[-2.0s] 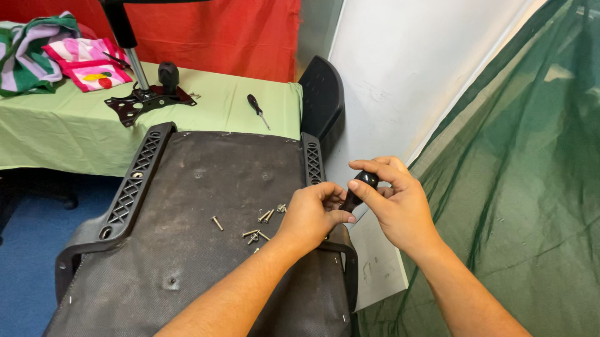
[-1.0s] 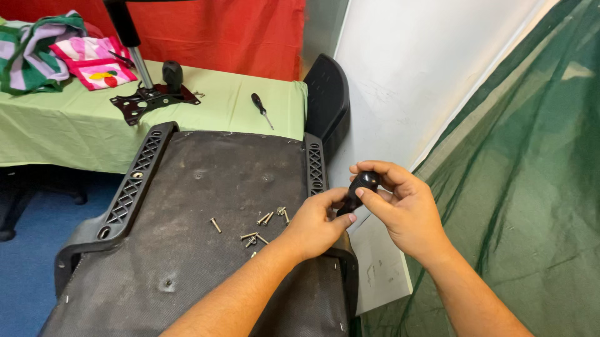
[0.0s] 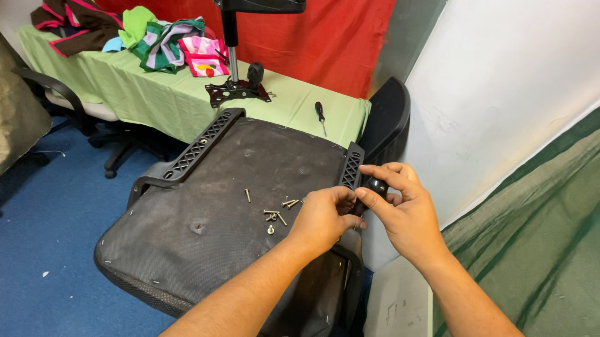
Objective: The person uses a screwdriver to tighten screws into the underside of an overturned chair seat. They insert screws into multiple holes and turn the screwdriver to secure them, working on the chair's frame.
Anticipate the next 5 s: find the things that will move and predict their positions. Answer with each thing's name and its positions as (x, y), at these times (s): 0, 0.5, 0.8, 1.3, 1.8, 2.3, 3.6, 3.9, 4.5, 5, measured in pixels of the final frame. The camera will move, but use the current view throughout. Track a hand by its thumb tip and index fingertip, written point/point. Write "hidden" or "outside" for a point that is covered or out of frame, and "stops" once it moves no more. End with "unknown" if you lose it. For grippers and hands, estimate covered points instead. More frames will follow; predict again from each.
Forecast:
large black-handled screwdriver: (368, 194) (365, 192) (364, 192) (366, 194) (365, 190) (365, 189) (354, 187) (365, 193) stops
left hand: (363, 223)/(360, 207) (355, 220)/(359, 205) (357, 226)/(348, 210) (359, 221)/(358, 200) (358, 213)/(366, 200) (355, 208)/(363, 194) (349, 208)/(357, 191) (359, 219)/(362, 200) (356, 218)/(360, 205) (332, 248)/(332, 227)
right hand: (363, 192)/(361, 172) (368, 193)/(362, 171) (360, 194)/(367, 160) (365, 182)/(367, 164) (372, 185)/(367, 167) (375, 181)/(375, 160) (360, 183)/(362, 164) (365, 180)/(371, 164) (363, 187)/(365, 167) (378, 192)/(368, 167)

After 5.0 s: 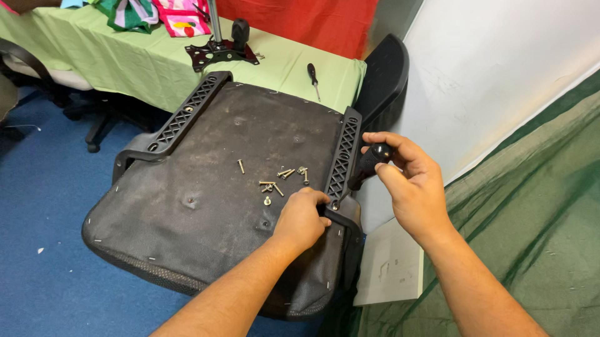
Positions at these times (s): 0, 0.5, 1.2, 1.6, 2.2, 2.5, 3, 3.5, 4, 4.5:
left hand: (328, 221)/(328, 200) (332, 222)/(334, 201) (331, 223)/(334, 205) (329, 218)/(332, 207) (328, 215)/(332, 199) (330, 198)/(344, 181) (343, 196)/(346, 195) (346, 200)/(342, 196) (352, 189)/(363, 163) (362, 190)/(358, 176)
right hand: (378, 165)/(369, 138) (373, 166)/(378, 134) (372, 163)/(374, 128) (360, 158)/(367, 140) (371, 163)/(370, 144) (370, 162)/(376, 137) (360, 164)/(362, 145) (370, 165)/(373, 140) (376, 160)/(376, 138) (370, 161)/(372, 143)

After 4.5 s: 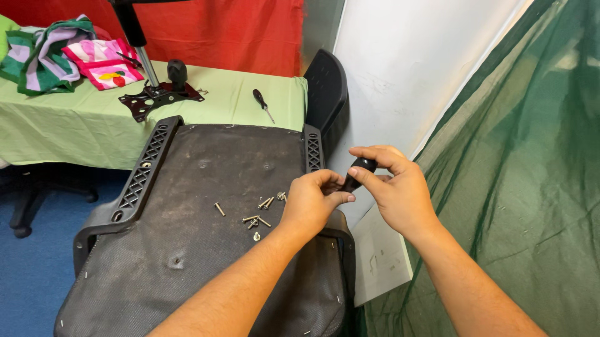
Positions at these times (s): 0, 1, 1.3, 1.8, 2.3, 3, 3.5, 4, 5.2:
large black-handled screwdriver: (353, 179) (344, 182) (351, 184) (346, 178) (342, 181) (346, 167) (351, 174) stops
right hand: (354, 170)/(351, 152) (354, 175)/(347, 154) (350, 169)/(349, 151) (351, 171)/(352, 148) (345, 172)/(351, 140) (350, 158)/(353, 129) (349, 162)/(348, 141) (349, 159)/(349, 138) (358, 161)/(350, 140)

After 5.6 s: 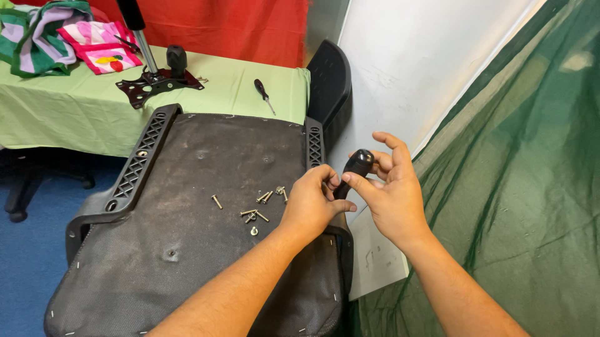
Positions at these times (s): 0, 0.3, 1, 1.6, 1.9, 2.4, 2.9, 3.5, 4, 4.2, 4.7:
large black-handled screwdriver: (350, 176) (355, 180) (353, 184) (347, 185) (346, 188) (345, 180) (340, 178) (335, 171) (340, 174) (345, 178) (350, 179)
left hand: (354, 211)/(335, 188) (338, 201)/(343, 185) (336, 204)/(340, 199) (332, 207)/(329, 203) (335, 211)/(323, 207) (328, 205)/(333, 204) (333, 211)/(328, 208) (328, 201)/(333, 198) (336, 210)/(331, 208) (338, 212)/(331, 209) (333, 208)/(336, 200)
right hand: (350, 177)/(372, 139) (362, 178)/(366, 145) (363, 183)/(365, 156) (354, 180)/(358, 149) (342, 179)/(351, 157) (348, 172)/(353, 150) (347, 165)/(342, 141) (340, 156)/(330, 133) (344, 163)/(336, 138) (341, 170)/(345, 144) (365, 176)/(358, 148)

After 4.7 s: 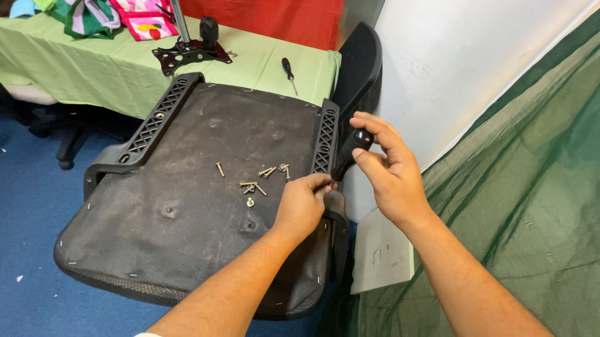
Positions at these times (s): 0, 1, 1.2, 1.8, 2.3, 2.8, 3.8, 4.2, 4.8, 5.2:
large black-handled screwdriver: (346, 157) (370, 177) (371, 181) (337, 165) (348, 207) (334, 181) (331, 247) (325, 248) (336, 237) (332, 244)
left hand: (328, 187)/(333, 179) (312, 199)/(319, 196) (311, 198)/(318, 196) (308, 196)/(315, 195) stops
right hand: (358, 154)/(354, 124) (383, 169)/(404, 137) (383, 179)/(406, 151) (339, 158)/(353, 124) (348, 218)/(369, 199) (333, 176)/(353, 165) (338, 262)/(325, 257) (330, 252)/(321, 248) (341, 242)/(329, 240) (335, 251)/(327, 246)

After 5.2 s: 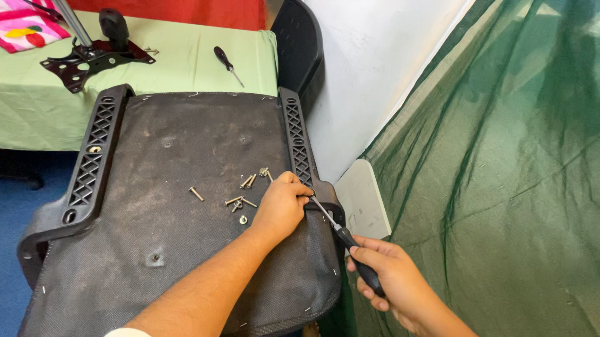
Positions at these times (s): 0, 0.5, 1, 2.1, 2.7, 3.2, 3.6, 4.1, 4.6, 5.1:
large black-handled screwdriver: (349, 242) (343, 246) (342, 246) (330, 239) (288, 222) (277, 217) (282, 220) (289, 228) (288, 235) (256, 232)
pile of silver screws: (245, 191) (245, 191) (245, 191) (245, 191) (245, 191) (245, 185) (259, 178) (257, 179) (255, 183) (251, 181)
short silver screw: (311, 195) (312, 194) (311, 192) (270, 180) (227, 225) hidden hidden hidden hidden hidden
left hand: (307, 198)/(311, 193) (308, 199)/(313, 188) (314, 194)/(309, 188) (268, 177)/(264, 176) (227, 183)/(224, 168) (251, 206)/(217, 167) (270, 188)/(251, 150) (261, 222)/(245, 168) (261, 208)/(248, 161) (224, 218)/(215, 180)
right hand: (356, 249)/(343, 245) (348, 265)/(338, 247) (347, 267)/(339, 262) (333, 258)/(327, 244) (285, 239)/(283, 232) (271, 230)/(270, 223) (274, 232)/(274, 225) (281, 242)/(282, 235) (282, 251)/(285, 243) (261, 262)/(258, 233)

